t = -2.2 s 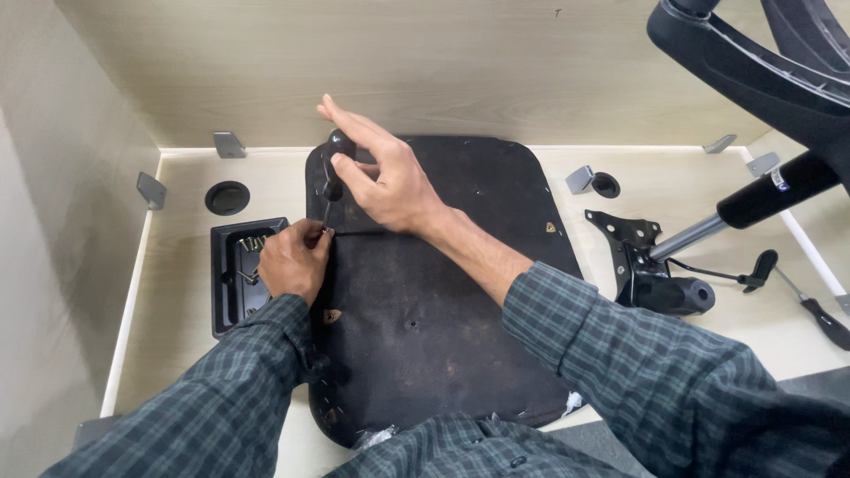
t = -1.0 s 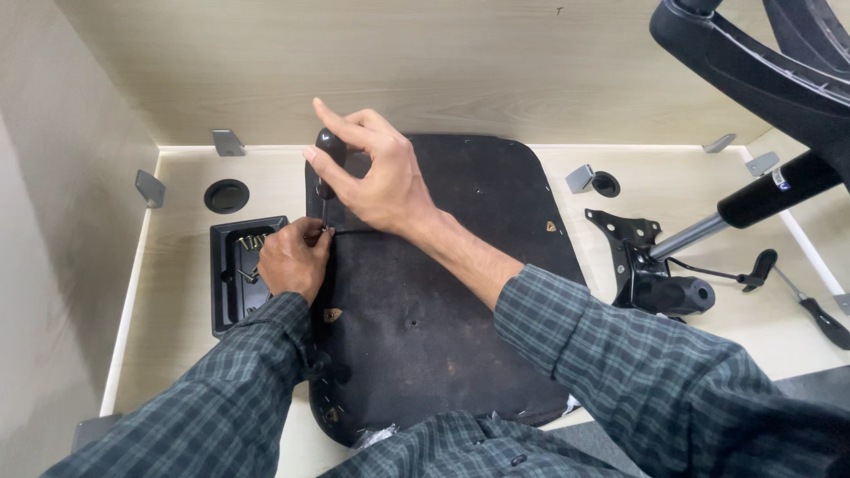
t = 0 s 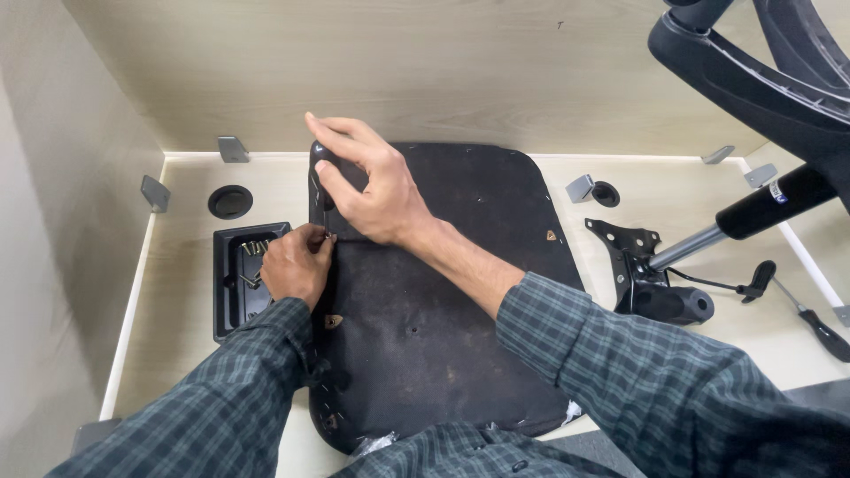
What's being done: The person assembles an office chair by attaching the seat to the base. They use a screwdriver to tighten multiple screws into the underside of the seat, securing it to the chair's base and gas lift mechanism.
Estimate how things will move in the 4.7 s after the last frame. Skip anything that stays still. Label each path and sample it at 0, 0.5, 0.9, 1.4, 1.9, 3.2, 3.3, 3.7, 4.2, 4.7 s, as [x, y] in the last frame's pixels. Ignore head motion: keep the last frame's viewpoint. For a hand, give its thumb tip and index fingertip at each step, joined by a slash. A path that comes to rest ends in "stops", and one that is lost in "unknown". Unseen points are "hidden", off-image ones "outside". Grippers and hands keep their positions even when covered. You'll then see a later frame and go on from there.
right hand: [304, 170]/[293, 122] [314, 165]/[306, 115] [310, 164]/[305, 116] [328, 164]/[318, 102] [331, 165]/[326, 102] [325, 144]/[331, 102] [324, 153]/[324, 103] [315, 164]/[317, 115] [318, 164]/[315, 122] [310, 171]/[310, 126]

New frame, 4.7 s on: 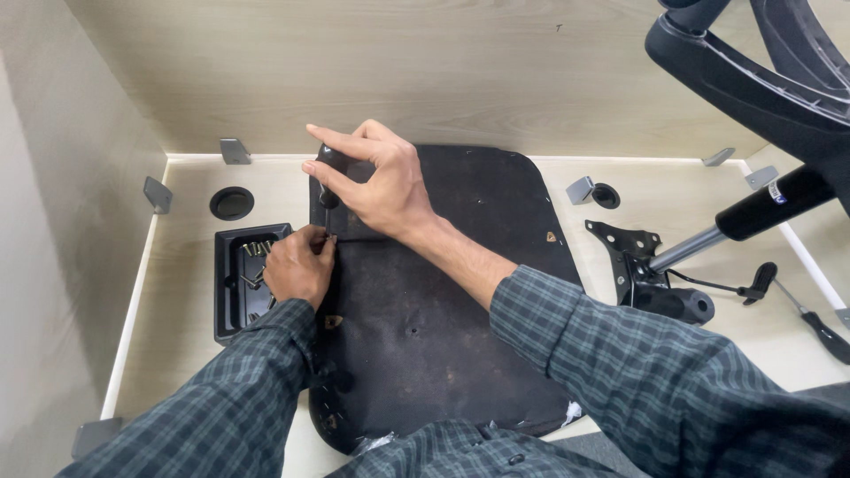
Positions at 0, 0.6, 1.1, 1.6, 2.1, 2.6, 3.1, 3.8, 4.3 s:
black-handled screwdriver: [329, 190] [330, 189] [332, 186] [335, 189] [334, 188] [383, 179] [413, 287] [402, 289] [398, 290]
right hand: [314, 173]/[314, 129] [318, 164]/[312, 130] [328, 163]/[322, 130] [324, 168]/[324, 127] [326, 171]/[327, 125] [403, 116]/[396, 86] [355, 264]/[344, 229] [357, 279]/[344, 234] [344, 243]/[339, 236]

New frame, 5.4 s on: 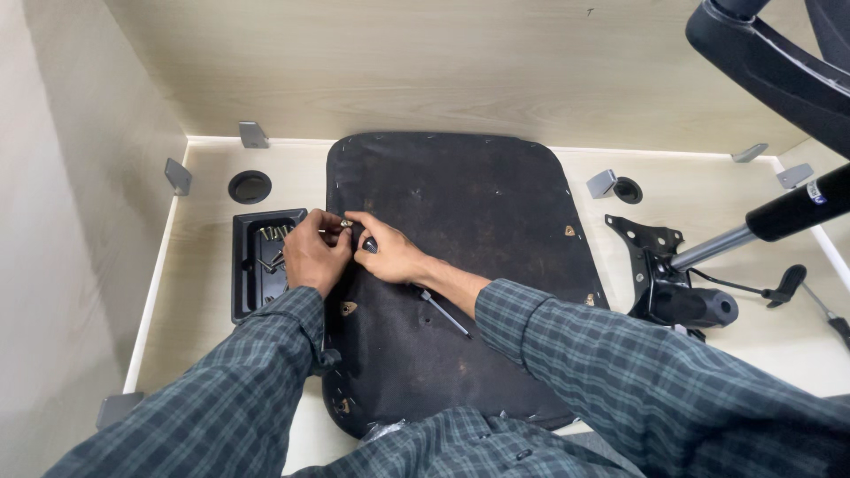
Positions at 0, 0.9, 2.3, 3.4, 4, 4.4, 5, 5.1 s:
black-handled screwdriver: [414, 287] [415, 286] [417, 285] [413, 294] [405, 278] [397, 201] [350, 187] [354, 184]
left hand: [348, 230]/[338, 224] [347, 230]/[325, 201] [349, 228]/[324, 196] [353, 219]/[339, 215] [350, 222]/[341, 214] [352, 228]/[350, 220] [354, 224]/[343, 220] [351, 224]/[339, 216]
right hand: [361, 255]/[353, 214] [360, 255]/[358, 215] [360, 256]/[357, 215] [369, 272]/[366, 224] [365, 259]/[362, 225] [358, 179]/[365, 155] [325, 180]/[338, 159] [327, 176]/[340, 156]

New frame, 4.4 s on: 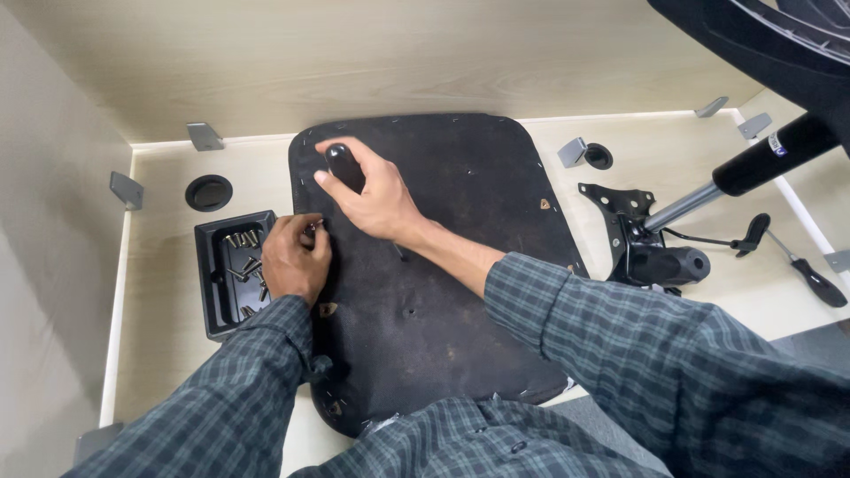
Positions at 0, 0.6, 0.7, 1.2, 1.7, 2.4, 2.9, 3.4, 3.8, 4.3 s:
black-handled screwdriver: [364, 197] [309, 187] [314, 183] [310, 182] [299, 171] [292, 187] [297, 174] [300, 176] [310, 163] [314, 167]
right hand: [320, 176]/[325, 150] [281, 182]/[294, 157] [283, 178]/[296, 154] [277, 178]/[290, 152] [273, 177]/[286, 146] [271, 194]/[284, 176] [289, 191]/[291, 167] [282, 194]/[303, 175] [299, 185]/[302, 158] [299, 185]/[302, 166]

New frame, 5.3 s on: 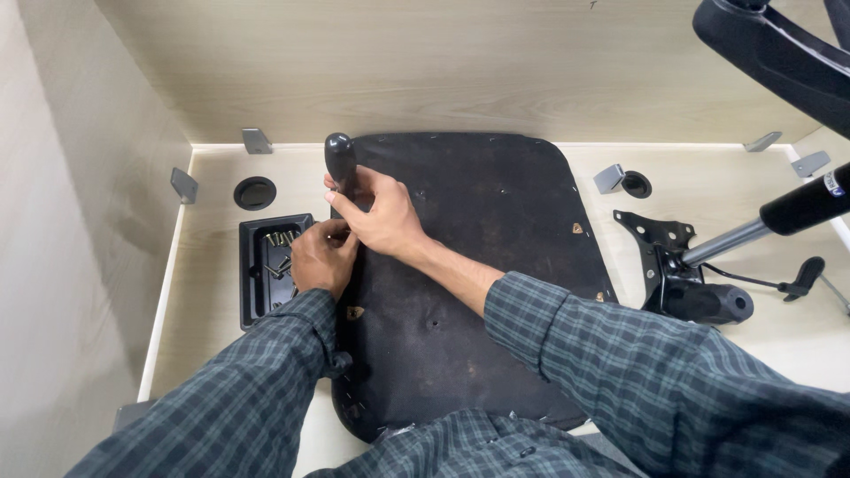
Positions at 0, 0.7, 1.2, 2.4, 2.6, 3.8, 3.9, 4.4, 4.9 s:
black-handled screwdriver: [344, 179] [350, 172] [349, 171] [350, 165] [352, 163] [339, 177] [339, 184] [342, 182] [335, 179]
right hand: [332, 197]/[332, 180] [336, 192]/[335, 176] [339, 188]/[344, 176] [340, 176]/[343, 166] [341, 175]/[345, 163] [329, 190]/[335, 178] stops

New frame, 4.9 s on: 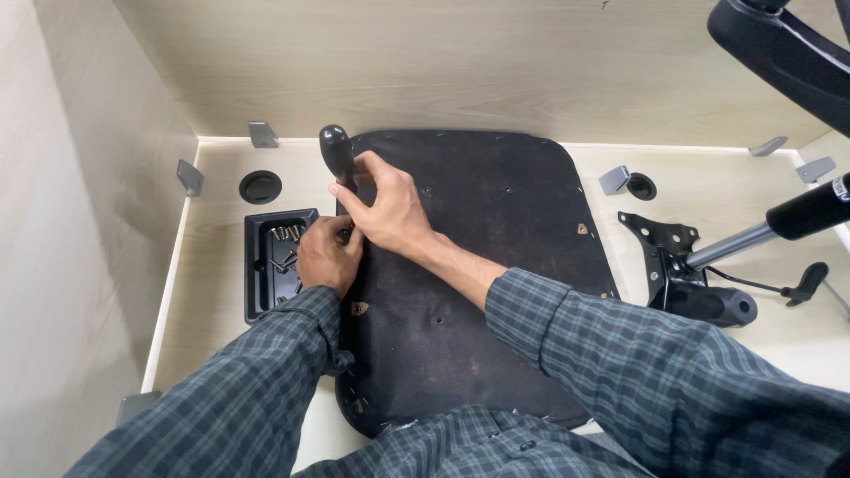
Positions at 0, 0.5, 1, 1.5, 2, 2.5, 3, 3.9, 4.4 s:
black-handled screwdriver: [344, 174] [349, 176] [399, 213] [388, 240] [393, 241] [395, 243] [394, 242] [405, 200] [398, 167]
left hand: [361, 228]/[351, 223] [360, 227]/[350, 222] [358, 221]/[348, 211] [357, 224]/[342, 211] [357, 221]/[344, 206] [358, 224]/[336, 203] [358, 222]/[337, 206] [357, 229]/[352, 221] [358, 226]/[351, 220]
right hand: [333, 186]/[344, 174] [331, 188]/[346, 175] [364, 196]/[376, 212] [357, 234]/[359, 237] [362, 234]/[359, 226] [364, 237]/[361, 228] [364, 236]/[359, 230] [383, 175]/[393, 206] [374, 154]/[384, 169]

